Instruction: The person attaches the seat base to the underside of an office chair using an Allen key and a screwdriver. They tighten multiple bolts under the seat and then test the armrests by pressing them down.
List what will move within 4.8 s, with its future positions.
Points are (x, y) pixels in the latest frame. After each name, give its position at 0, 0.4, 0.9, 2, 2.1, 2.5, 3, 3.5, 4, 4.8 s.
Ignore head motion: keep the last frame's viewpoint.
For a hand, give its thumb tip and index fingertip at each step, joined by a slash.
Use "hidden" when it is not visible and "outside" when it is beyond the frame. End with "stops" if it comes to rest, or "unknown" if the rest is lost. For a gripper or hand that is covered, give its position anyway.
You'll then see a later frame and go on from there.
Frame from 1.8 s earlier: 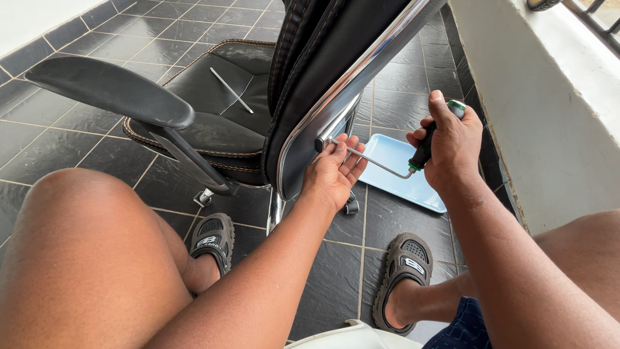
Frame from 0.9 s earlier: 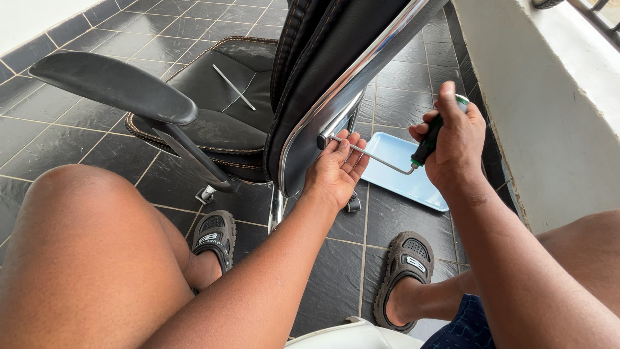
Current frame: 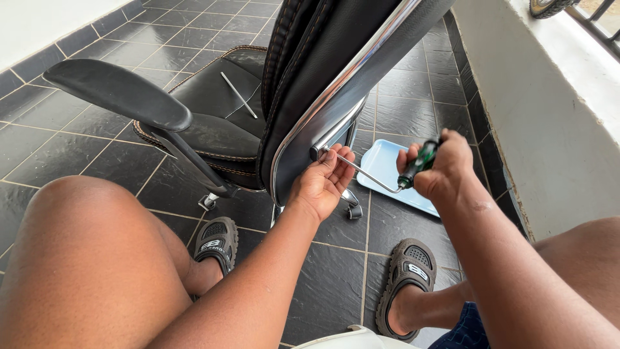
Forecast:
green and black screwdriver: (419, 163) (422, 160) (411, 167) (402, 177) (400, 177) (408, 180) (400, 192) (373, 222) (363, 231) (360, 222)
silver Allen key: (363, 173) (365, 172) (360, 174) (366, 188) (365, 188) (366, 190) (361, 176) (363, 178) (365, 180) (354, 174)
left hand: (336, 151)/(340, 146) (335, 151)/(345, 148) (321, 146)/(341, 138) (317, 146)/(333, 134) (316, 148)/(333, 134) (317, 150)/(333, 136) (318, 151)/(332, 140) (315, 148)/(330, 143) (342, 137)/(332, 152) (350, 138)/(331, 150)
right hand: (449, 135)/(425, 143) (456, 123)/(428, 140) (428, 134)/(417, 133) (398, 157)/(399, 149) (395, 150)/(396, 146) (409, 143)/(409, 147) (396, 165)/(389, 174) (387, 199)/(349, 204) (403, 195)/(350, 215) (374, 188)/(368, 196)

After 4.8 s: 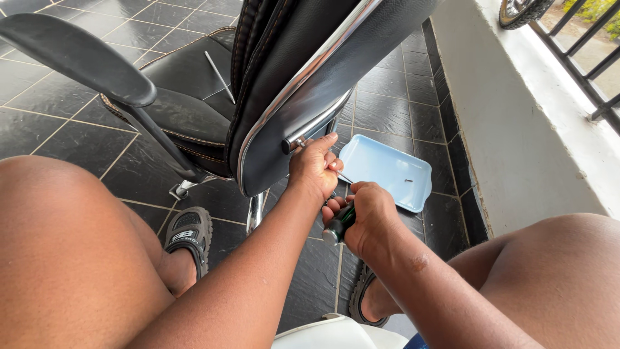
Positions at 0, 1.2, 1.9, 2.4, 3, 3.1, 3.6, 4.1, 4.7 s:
green and black screwdriver: (342, 220) (356, 210) (367, 205) (366, 207) (358, 215) (358, 214) (354, 213) stops
silver Allen key: (337, 172) (342, 156) (344, 152) (347, 153) (341, 157) stops
left hand: (334, 135)/(314, 146) (318, 144)/(320, 137) (328, 147)/(322, 137) (314, 154)/(322, 137) stops
right hand: (357, 187)/(351, 194) (377, 176)/(363, 185) (382, 167)/(370, 177) (382, 169)/(370, 179) (375, 176)/(363, 188) (374, 176)/(363, 187) (372, 174)/(361, 185) (374, 173)/(363, 184) (368, 176)/(357, 186)

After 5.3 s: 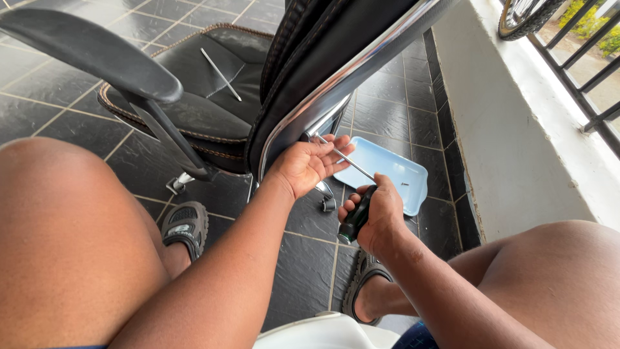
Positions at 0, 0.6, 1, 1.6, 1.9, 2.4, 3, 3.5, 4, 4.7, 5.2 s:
green and black screwdriver: (357, 214) (359, 216) (358, 215) (362, 219) (355, 223) (360, 223) (364, 222) (369, 220) (367, 217) (375, 207) (377, 212)
left hand: (331, 143)/(332, 136) (330, 148)/(329, 139) (332, 147)/(332, 137) (325, 134)/(339, 138) (322, 132)/(330, 138) (323, 134)/(334, 132) (323, 136)/(338, 131) (324, 134)/(335, 129) (322, 132)/(336, 127) (329, 135)/(337, 126) (336, 140)/(339, 130)
right hand: (379, 176)/(364, 188) (355, 192)/(364, 187) (353, 191)/(364, 190) (352, 192)/(371, 185) (351, 197)/(368, 196) (359, 192)/(353, 203) (360, 195)/(356, 201) (364, 191)/(363, 194) (363, 189)/(365, 193) (368, 180)/(365, 189) (371, 184)/(367, 192)

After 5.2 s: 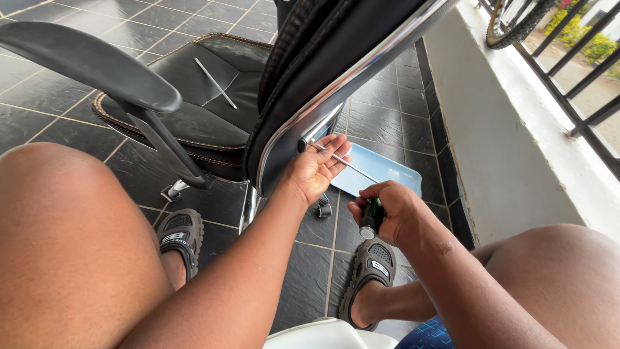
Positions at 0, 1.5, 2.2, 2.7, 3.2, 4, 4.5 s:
green and black screwdriver: (372, 216) (365, 216) (377, 191) (398, 164) (399, 158) (371, 197) (360, 213)
left hand: (331, 145)/(333, 136) (313, 137)/(327, 135) (313, 139)/(323, 139) (313, 141)/(321, 140) (313, 140)/(321, 140) (309, 143)/(315, 143) (310, 142)/(316, 141)
right hand: (366, 189)/(362, 196) (342, 198)/(348, 200) (347, 214)/(374, 176) (409, 120)/(393, 151) (407, 123)/(398, 152) (382, 166)/(362, 188) (377, 175)/(351, 223)

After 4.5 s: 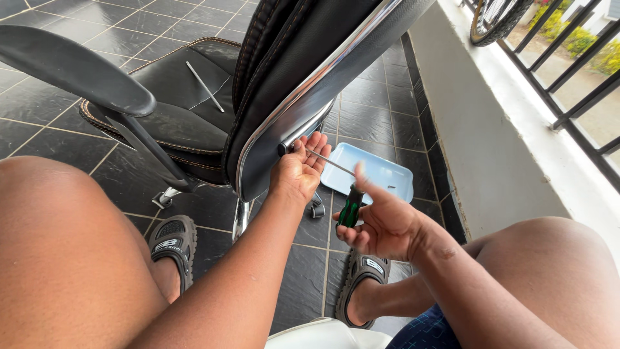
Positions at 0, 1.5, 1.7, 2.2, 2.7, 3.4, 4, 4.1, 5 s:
black office chair: (235, 111) (235, 111) (235, 111) (241, 89) (244, 85) (256, 73) (259, 63) (258, 61) (244, 77)
green and black screwdriver: (351, 208) (386, 200) (392, 197) (376, 197) (359, 188) (362, 175) (366, 146) (367, 144) (370, 159)
silver Allen key: (329, 161) (353, 157) (352, 148) (367, 140) (352, 131) (370, 121) (378, 77) (382, 72) (390, 101)
left hand: (299, 140)/(305, 139) (325, 136)/(333, 137) (321, 125)/(330, 126) (295, 110)/(277, 141) (279, 121)/(237, 123) (332, 117)/(315, 99) (321, 95)/(319, 88) (338, 90)/(334, 90) (210, 134)/(206, 118)
right hand: (365, 169)/(342, 219) (378, 152)/(379, 169) (363, 161)/(372, 165) (361, 153)/(362, 162) (355, 147)/(347, 152) (365, 134)/(354, 143) (374, 99)/(373, 107) (377, 96)/(376, 104) (382, 114)/(376, 118)

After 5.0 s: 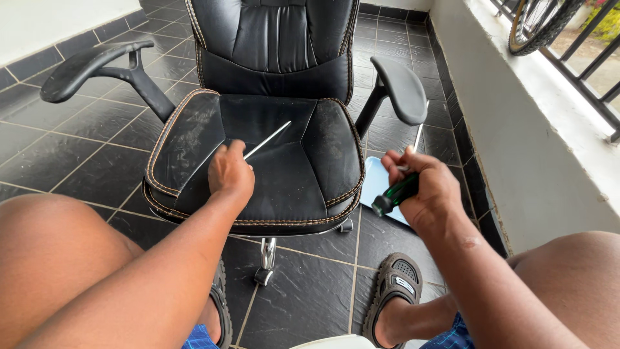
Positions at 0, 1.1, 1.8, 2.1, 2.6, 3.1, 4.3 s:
green and black screwdriver: (399, 192) (361, 206) (363, 198) (361, 172) (361, 148) (311, 137) (12, 73)
silver Allen key: (419, 134) (344, 149) (303, 151) (313, 165) (330, 162) hidden hidden
silver Allen key: (266, 141) (309, 132) (303, 131) (322, 129) (343, 149) (309, 152) hidden
left hand: (244, 164)/(241, 149) (321, 143)/(323, 148) (311, 149)/(317, 151) (326, 132)/(324, 162) (360, 152)/(346, 181) (328, 145)/(325, 167) (44, 59)/(64, 86)
right hand: (411, 147)/(405, 151) (350, 165)/(349, 167) (358, 153)/(353, 167) (375, 161)/(362, 166) (363, 152)/(374, 143) (354, 135)/(347, 143) (423, 103)/(432, 93)

